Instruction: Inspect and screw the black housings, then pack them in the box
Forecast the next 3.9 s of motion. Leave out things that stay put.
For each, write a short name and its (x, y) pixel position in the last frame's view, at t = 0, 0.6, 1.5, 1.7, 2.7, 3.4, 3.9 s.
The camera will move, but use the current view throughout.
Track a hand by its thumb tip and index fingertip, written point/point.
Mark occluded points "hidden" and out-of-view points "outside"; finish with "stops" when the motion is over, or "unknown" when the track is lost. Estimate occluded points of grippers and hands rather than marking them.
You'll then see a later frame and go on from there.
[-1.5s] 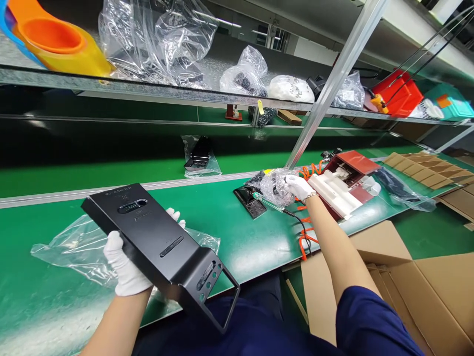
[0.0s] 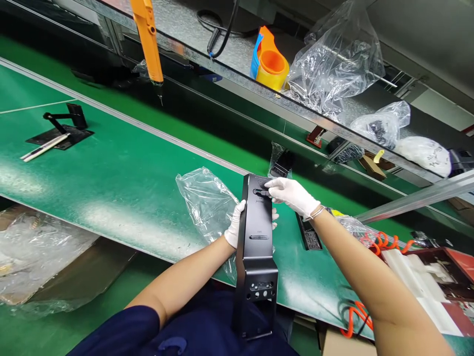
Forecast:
long black plastic housing: (258, 247) (257, 246) (256, 246) (255, 248) (253, 248) (251, 247) (293, 250)
small black slider piece: (261, 193) (260, 192) (260, 191) (259, 191) (257, 191) (257, 191) (277, 208)
left hand: (246, 200)/(270, 203) (246, 200)/(269, 204) (244, 199)/(270, 205) (244, 199)/(271, 203) (240, 201)/(270, 209) (240, 200)/(264, 205) (307, 257)/(305, 233)
right hand: (270, 191)/(264, 187) (268, 192)/(261, 190) (267, 182)/(272, 178) (261, 183)/(261, 197) unknown

